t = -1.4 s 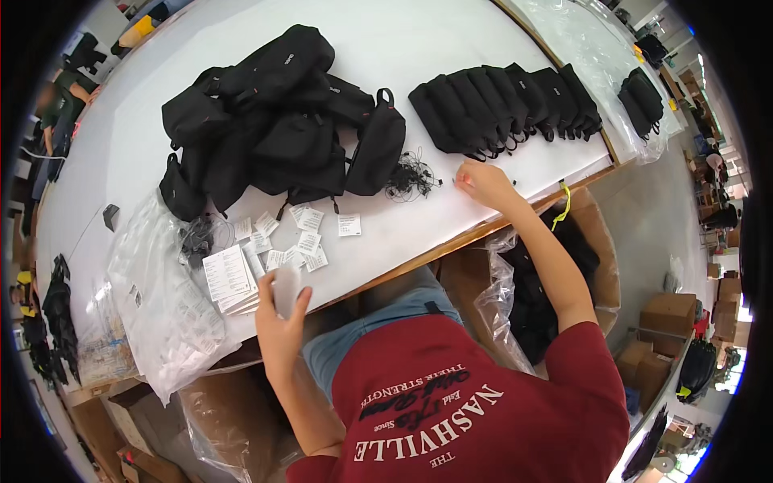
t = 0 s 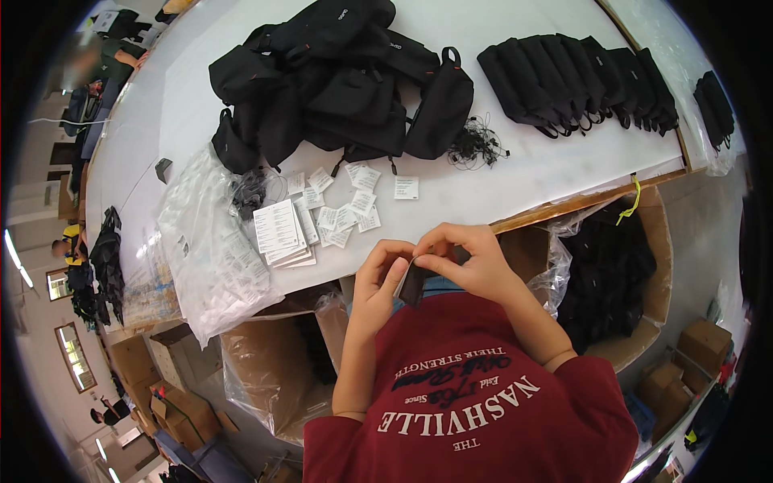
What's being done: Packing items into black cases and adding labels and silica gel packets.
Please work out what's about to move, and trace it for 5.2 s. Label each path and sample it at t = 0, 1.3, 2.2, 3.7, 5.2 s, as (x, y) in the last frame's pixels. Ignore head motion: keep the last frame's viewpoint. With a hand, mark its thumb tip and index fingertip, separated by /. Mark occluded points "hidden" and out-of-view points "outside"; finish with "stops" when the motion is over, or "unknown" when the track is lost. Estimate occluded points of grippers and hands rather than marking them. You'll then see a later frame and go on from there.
black zippered case: hidden hidden (344, 179) (354, 218) (359, 223)
black and white hang tags: (413, 281) (416, 277) (434, 262) (406, 274) (417, 255)
black tag string: (414, 257) (413, 253) (433, 246) (405, 254) (408, 266)
left hand: (403, 256)/(412, 252) (406, 257)/(404, 257) (287, 178)/(288, 170) (392, 267)/(392, 262) (407, 275)/(408, 275)
right hand: (422, 262)/(422, 254) (420, 269)/(421, 271) (439, 268)/(441, 269) (424, 246)/(424, 238) (413, 268)/(421, 269)

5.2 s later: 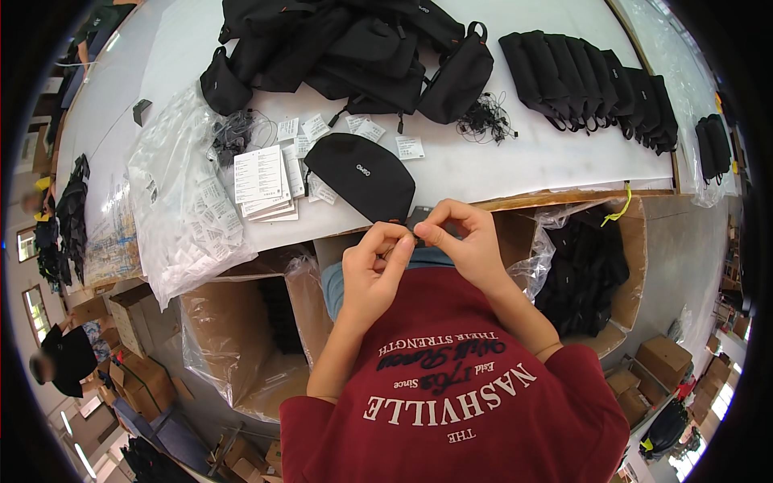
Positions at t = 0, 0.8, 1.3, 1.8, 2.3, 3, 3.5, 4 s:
black zippered case: (361, 176) (359, 180) (371, 202) (378, 221) (375, 188) (378, 187) (380, 194) (387, 192)
black and white hang tags: (420, 219) hidden hidden hidden (436, 235) (519, 217) (489, 130) (498, 123)
black tag string: (409, 229) hidden hidden hidden (441, 208) (476, 205) (478, 190) (479, 174)
left hand: (407, 239)/(407, 240) (446, 278)/(440, 271) (369, 237)/(376, 212) (369, 247)/(377, 231) (394, 220)/(393, 199) (403, 220)/(403, 206) (407, 224)/(410, 210) (368, 219)/(365, 208)
right hand: (415, 233)/(422, 235) (378, 227)/(382, 200) (420, 223)/(432, 215) (421, 228)/(432, 218) (434, 164)/(433, 146) (514, 230)/(510, 217) (496, 125)/(475, 136) (507, 110)/(498, 137)

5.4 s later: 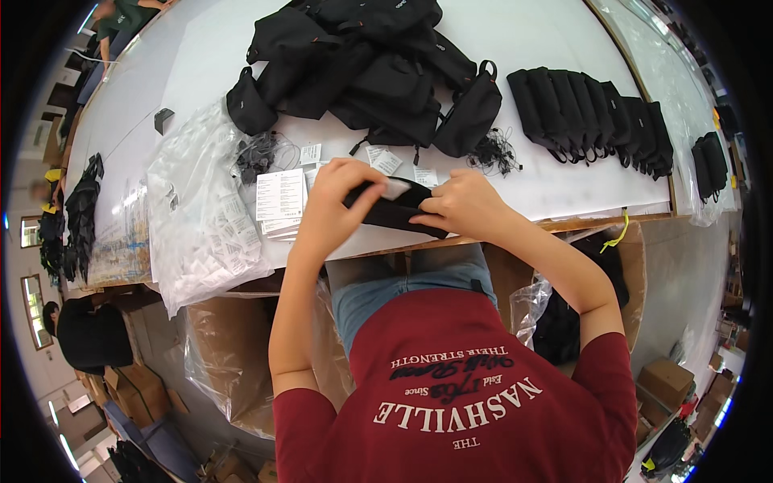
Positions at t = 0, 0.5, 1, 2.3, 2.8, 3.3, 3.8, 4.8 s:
black zippered case: (393, 208) (339, 221) (363, 209) (351, 220) (361, 216) (414, 243) (419, 246) (374, 221)
left hand: (378, 186)/(373, 175) (347, 230)/(355, 204) (353, 214)/(370, 201) (322, 224)/(340, 205) (342, 224)/(357, 207) (416, 258)/(415, 227) (422, 257)/(420, 236) (361, 221)/(375, 204)
right hand: (417, 222)/(440, 213) (387, 249)/(397, 233) (421, 207)/(419, 228) (437, 266)/(443, 245) (422, 266)/(422, 245) (455, 197)/(474, 155) (465, 197)/(470, 186) (419, 251)/(410, 204)

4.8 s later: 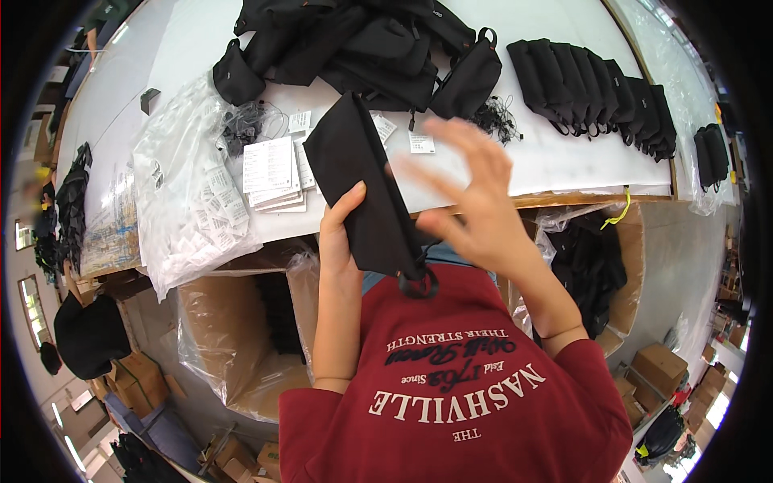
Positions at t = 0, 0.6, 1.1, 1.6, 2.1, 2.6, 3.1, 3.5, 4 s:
black zippered case: (367, 187) (363, 186) (407, 185) (436, 224) (645, 71) (617, 87) stops
black and white hang tags: hidden hidden hidden (265, 166) (265, 166) (265, 166) (256, 174) (243, 181) (304, 185)
black tag string: hidden hidden hidden hidden hidden hidden (513, 139) (547, 148) (520, 151)
left hand: (354, 188)/(369, 170) (360, 189)/(363, 167) (362, 200)/(340, 177) (388, 244)/(380, 212) (280, 183)/(248, 169) (268, 181)/(227, 177) (255, 190)/(230, 188) (241, 194)/(220, 183) (329, 194)/(292, 175)
right hand: (417, 218)/(406, 168) (432, 218)/(417, 173) (448, 217)/(421, 179) (484, 222)/(465, 191) (642, 103)/(654, 94) (620, 117)/(626, 102) (520, 148)/(525, 146) (579, 163)/(582, 157) (531, 161)/(536, 162)

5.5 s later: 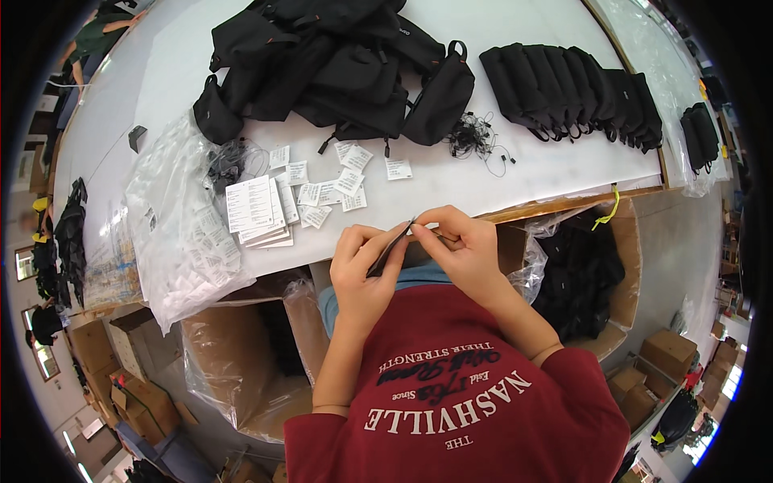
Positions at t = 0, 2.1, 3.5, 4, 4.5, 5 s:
black zippered case: (248, 40) (237, 39) (346, 209) (346, 200) stops
black and white hang tags: (389, 250) (441, 241) (389, 236) stops
black tag string: (413, 222) (450, 219) (387, 274) (382, 259) (383, 256) (384, 253)
left hand: (400, 242)/(399, 226) (283, 49)/(279, 44) (333, 261)/(330, 256) (371, 264)/(369, 260) (371, 259)/(374, 258) (373, 255)/(375, 253)
right hand: (418, 230)/(420, 224) (459, 226)/(451, 234) (390, 260)/(394, 253) (394, 255)/(397, 248) (395, 255)/(390, 239) (394, 254)/(393, 230)

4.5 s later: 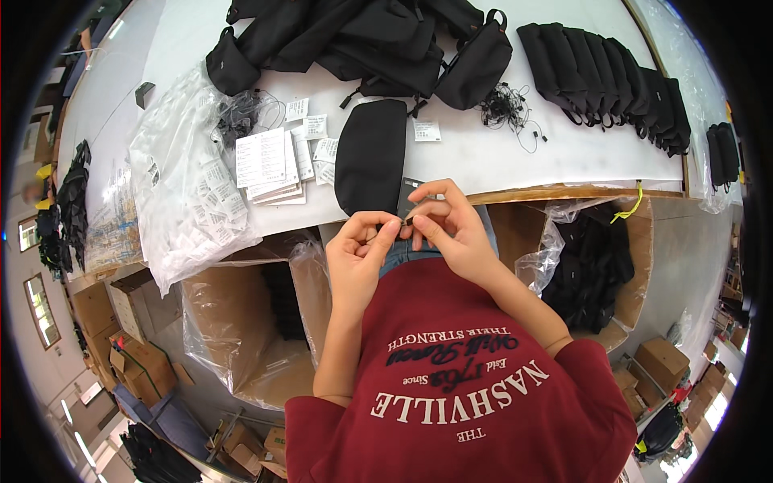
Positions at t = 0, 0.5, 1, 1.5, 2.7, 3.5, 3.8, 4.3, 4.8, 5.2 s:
black zippered case: (370, 158) (371, 157) (372, 158) (372, 155) (393, 182) (414, 249) (417, 259) (397, 268) (376, 260) (388, 279)
left hand: (391, 223)/(393, 222) (393, 218)/(396, 217) (395, 223)/(395, 221) (399, 222)/(397, 218) (387, 201)/(407, 169) (391, 268)/(407, 253) (393, 279)/(413, 265) (408, 299)/(398, 292) (366, 270)/(378, 263) (362, 285)/(360, 286)
right hand: (418, 220)/(414, 203) (417, 219)/(418, 193) (416, 224)/(418, 196) (420, 222)/(421, 191) (429, 202)/(432, 193) (437, 237)/(437, 228) (433, 247)/(433, 238) (406, 231)/(398, 235) (497, 278)/(482, 232) (540, 186)/(535, 177)

